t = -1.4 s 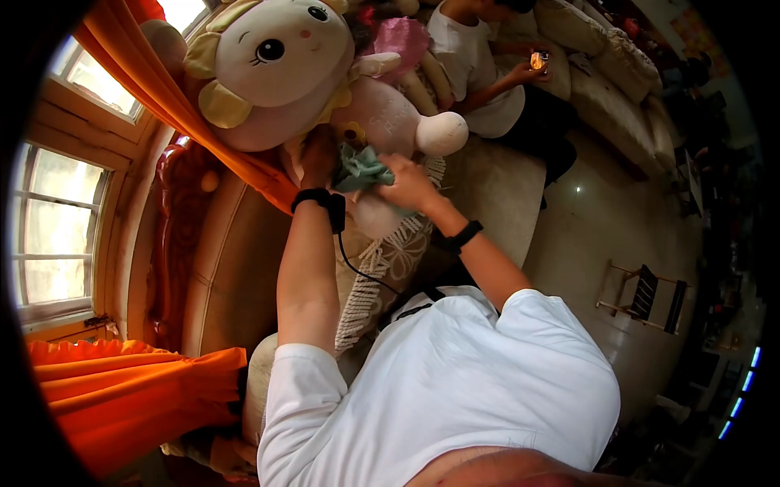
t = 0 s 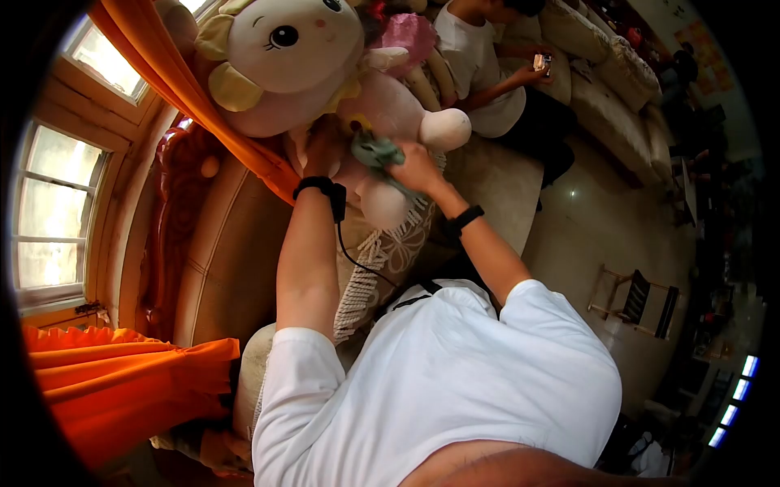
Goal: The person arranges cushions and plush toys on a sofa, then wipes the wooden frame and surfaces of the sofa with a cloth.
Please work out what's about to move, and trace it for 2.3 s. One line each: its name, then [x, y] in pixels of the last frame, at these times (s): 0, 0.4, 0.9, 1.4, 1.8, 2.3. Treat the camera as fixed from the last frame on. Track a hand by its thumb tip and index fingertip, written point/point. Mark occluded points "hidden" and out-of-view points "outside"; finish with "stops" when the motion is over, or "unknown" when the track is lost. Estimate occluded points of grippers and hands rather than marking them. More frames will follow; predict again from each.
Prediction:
green cleaning cloth: [377, 152] [374, 131] [394, 130] [412, 177] [391, 134] [409, 178]
right hand: [384, 166]/[386, 139] [387, 154]/[397, 127] [397, 148]/[405, 120] [411, 191]/[415, 167] [388, 156]/[399, 120] [405, 197]/[410, 172]

